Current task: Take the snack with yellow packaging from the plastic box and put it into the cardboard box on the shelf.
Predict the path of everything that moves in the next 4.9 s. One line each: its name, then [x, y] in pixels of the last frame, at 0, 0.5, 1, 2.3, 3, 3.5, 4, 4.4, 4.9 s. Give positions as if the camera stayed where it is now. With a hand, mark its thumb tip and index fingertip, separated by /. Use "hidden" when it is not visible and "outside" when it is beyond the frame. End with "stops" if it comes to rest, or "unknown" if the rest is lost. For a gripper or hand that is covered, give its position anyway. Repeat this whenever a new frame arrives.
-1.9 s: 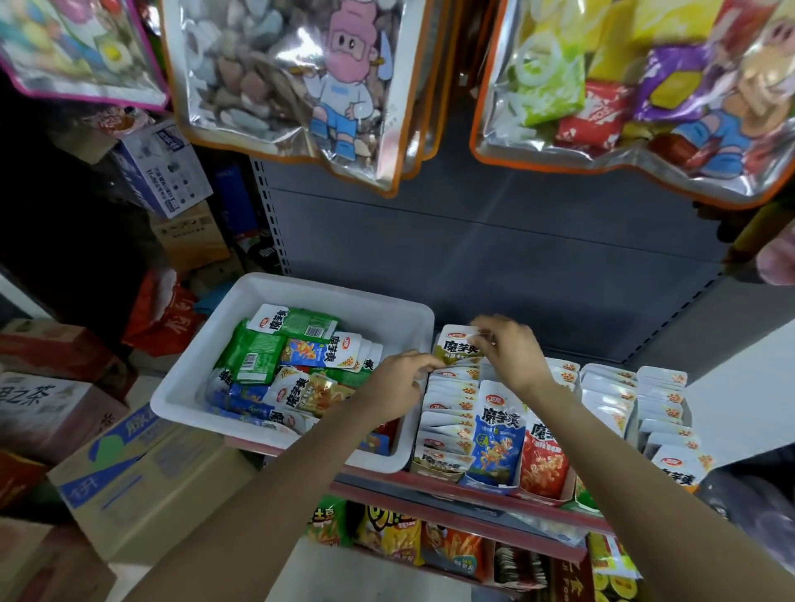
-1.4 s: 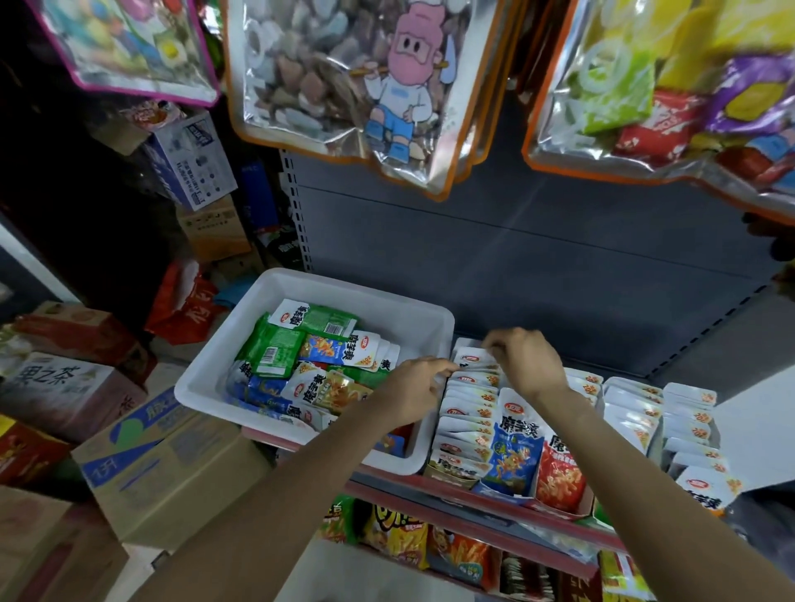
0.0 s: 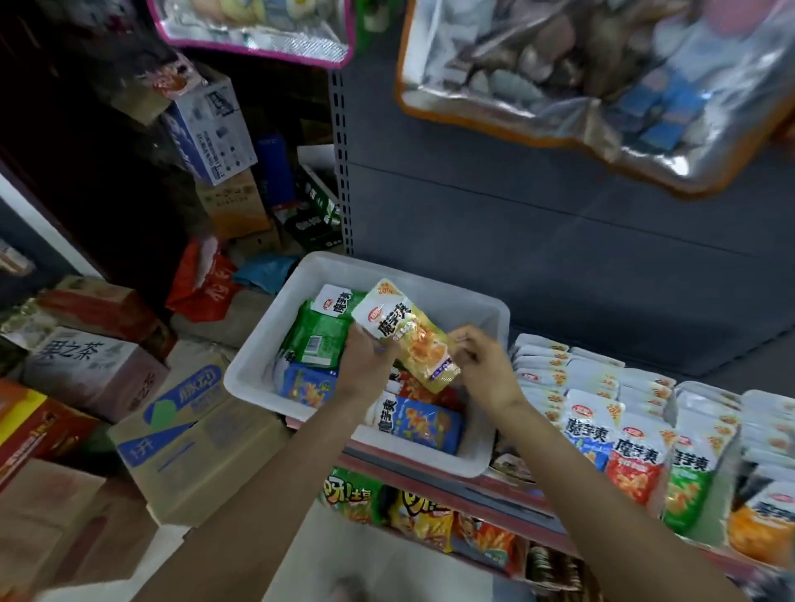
yellow snack packet: [406, 335] [633, 330] [631, 315] [555, 367] hidden hidden hidden hidden hidden
blue snack packet: [382, 340] [382, 340] [382, 340] [382, 340] [382, 340] [382, 340] [379, 351] [385, 354] [521, 350]
left hand: [400, 338]/[364, 316] [537, 357]/[540, 326] [527, 387]/[551, 364] [509, 379]/[529, 366] [390, 371]/[395, 361] [363, 370]/[352, 332] [355, 366]/[347, 335] [361, 367]/[352, 337] [478, 349]/[478, 343]
right hand: [456, 352]/[445, 348] [626, 319]/[641, 319] [629, 311]/[631, 293] [552, 382]/[538, 387] [452, 356]/[437, 345] [394, 372]/[406, 323] [421, 360]/[411, 346] [420, 361]/[426, 348] [539, 326]/[543, 331]

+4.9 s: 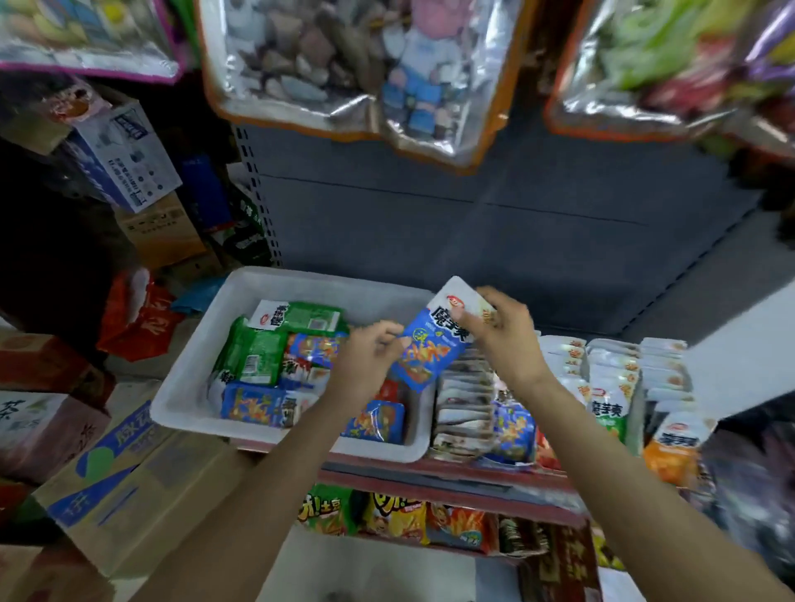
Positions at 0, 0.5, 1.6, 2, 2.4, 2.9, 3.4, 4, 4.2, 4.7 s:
blue snack packet: [441, 333] [609, 328] [534, 376] [527, 374] hidden hidden hidden hidden hidden hidden
blue snack packet: [373, 420] [373, 420] [373, 420] [373, 420] [373, 420] [356, 402] [391, 356] [618, 310] [623, 313] [573, 306]
left hand: [405, 338]/[404, 333] [512, 387]/[518, 344] [513, 394]/[525, 382] [505, 390]/[512, 368] [340, 388]/[349, 376] [331, 399]/[329, 372] [367, 336]/[360, 328] [520, 363]/[522, 335] [515, 357]/[521, 333] [512, 357]/[522, 348]
right hand: [451, 307]/[456, 312] [624, 295]/[625, 302] [544, 346]/[526, 340] [545, 343]/[524, 336] [394, 368]/[384, 359] [375, 389]/[369, 382] [408, 353]/[415, 359] [619, 314]/[639, 318] [627, 313]/[628, 312] [577, 314]/[581, 302]

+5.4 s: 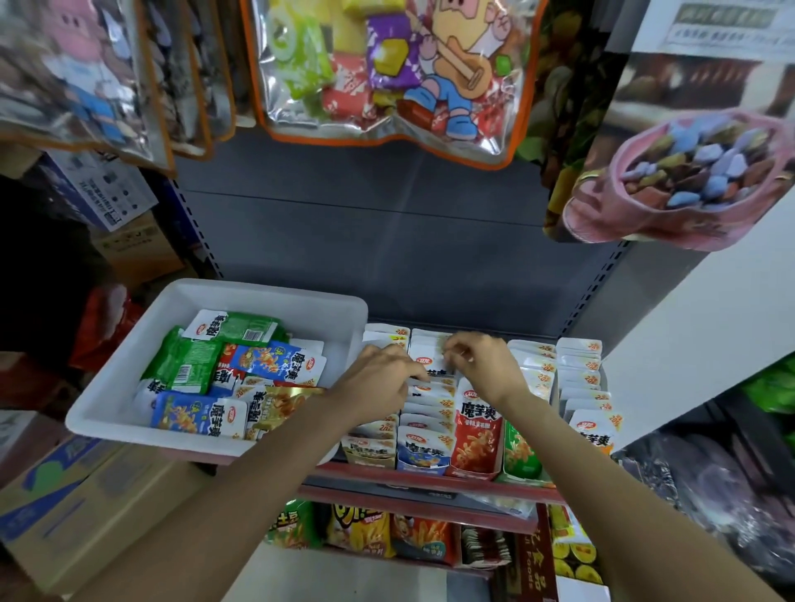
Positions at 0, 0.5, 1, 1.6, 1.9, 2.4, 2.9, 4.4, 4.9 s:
blue snack packet: [199, 415] [199, 415] [245, 417] [315, 356] [444, 313] [497, 294] [447, 316] hidden hidden
blue snack packet: hidden hidden hidden hidden [205, 410] [205, 410] [205, 410] [232, 407] [250, 359]
left hand: [400, 377]/[431, 370] [270, 378]/[288, 360] [197, 394]/[209, 385] [258, 349]/[251, 348] [375, 338]/[384, 325] [422, 348]/[432, 329] [412, 355]/[435, 343] unknown
right hand: [452, 353]/[443, 355] [320, 359]/[307, 356] [234, 411]/[242, 400] [292, 334]/[297, 332] [449, 296]/[448, 298] [526, 281]/[526, 287] [474, 298]/[471, 302] [241, 398]/[254, 390] [259, 335]/[257, 327]

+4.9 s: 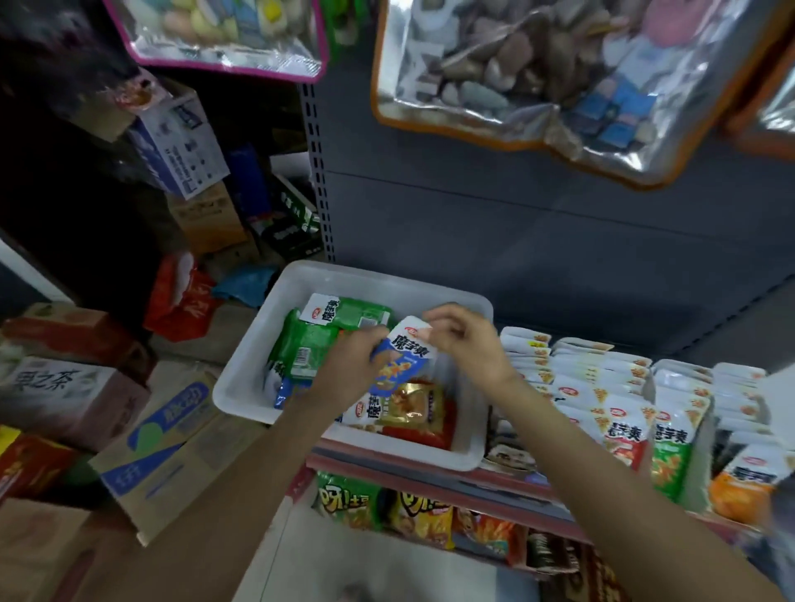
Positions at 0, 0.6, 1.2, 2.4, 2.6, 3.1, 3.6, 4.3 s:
blue snack packet: [402, 355] [679, 334] [595, 385] [584, 391] [584, 391] [584, 391] hidden hidden
yellow snack packet: [397, 406] [397, 406] [397, 406] [390, 404] [385, 414] [446, 342] [558, 328] [526, 373]
left hand: [395, 350]/[376, 358] [584, 385]/[577, 365] [574, 393]/[589, 395] [357, 392]/[349, 402] [357, 396]/[350, 396] [446, 307]/[430, 295] [531, 332]/[527, 316] [515, 357]/[516, 356]
right hand: [419, 333]/[421, 324] [723, 311]/[721, 332] [608, 375]/[611, 383] [408, 402]/[394, 376] [412, 405]/[402, 391] [455, 338]/[464, 339] [576, 338]/[574, 343] [551, 369]/[550, 378]

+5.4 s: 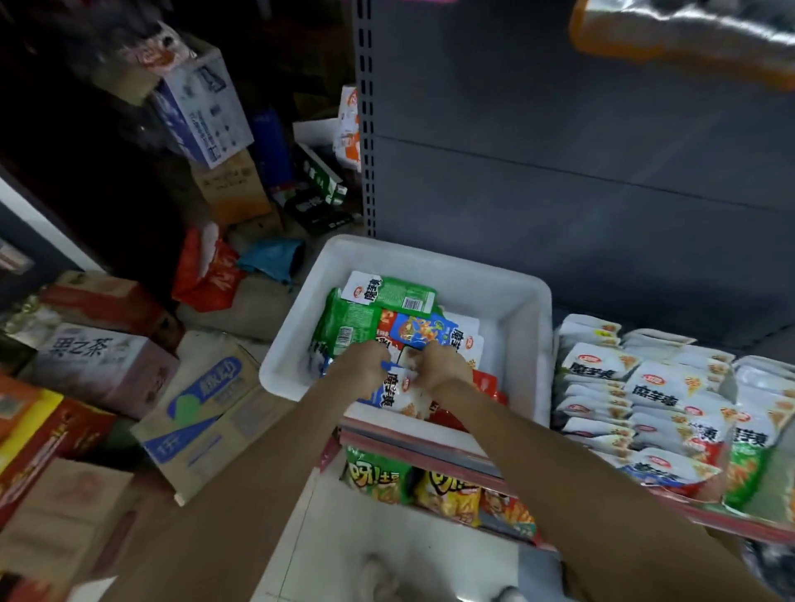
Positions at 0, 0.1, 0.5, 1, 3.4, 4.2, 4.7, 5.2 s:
blue snack packet: [389, 389] [401, 385] [470, 346] outside hidden hidden hidden hidden
blue snack packet: hidden hidden [409, 399] [409, 399] [403, 395] [770, 311] outside [757, 391]
left hand: [378, 367]/[385, 360] [384, 364]/[391, 345] [451, 320]/[449, 319] [645, 336]/[643, 323] [396, 381]/[397, 374] [611, 333]/[611, 315] [677, 393]/[682, 389] [676, 390]/[678, 390]
right hand: [419, 372]/[422, 357] [431, 361]/[429, 354] [483, 304]/[488, 307] [785, 304]/[782, 317] [444, 383]/[435, 382] [748, 304]/[743, 324] [777, 346]/[782, 350] [700, 381]/[734, 400]

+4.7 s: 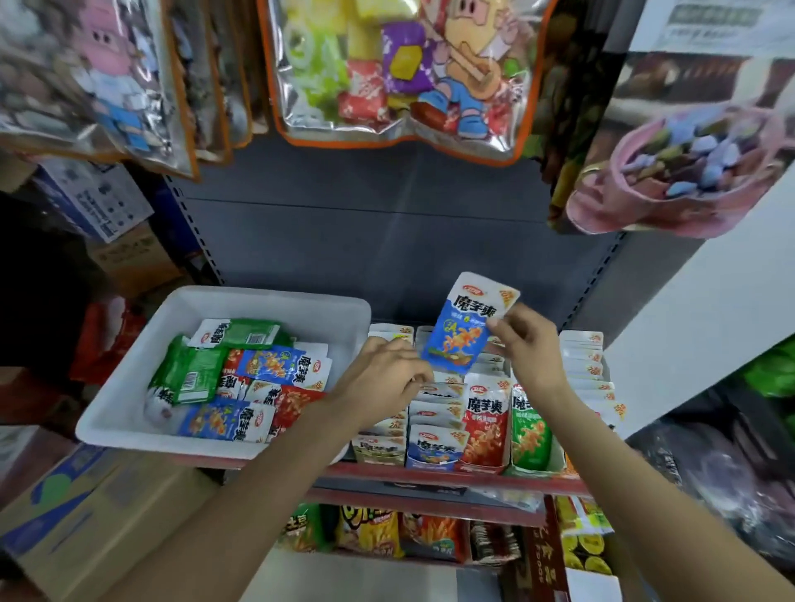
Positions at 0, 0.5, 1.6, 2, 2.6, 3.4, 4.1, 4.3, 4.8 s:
blue snack packet: [468, 324] [446, 357] hidden hidden hidden hidden hidden hidden hidden
blue snack packet: [226, 420] [226, 420] [226, 420] [221, 423] [299, 331] [463, 329] [439, 364] hidden hidden
left hand: [425, 372]/[437, 369] [425, 370]/[434, 370] [240, 401]/[253, 383] [228, 404]/[228, 410] [293, 328]/[290, 320] [423, 366]/[431, 363] [406, 357]/[420, 343] [341, 355]/[353, 342] [170, 381]/[164, 348]
right hand: [491, 321]/[487, 323] [461, 361]/[475, 370] [279, 388]/[275, 377] [281, 411]/[281, 408] [331, 317]/[327, 320] [482, 320]/[480, 328] [457, 335]/[445, 341] [390, 327]/[374, 321] [228, 386]/[240, 338]

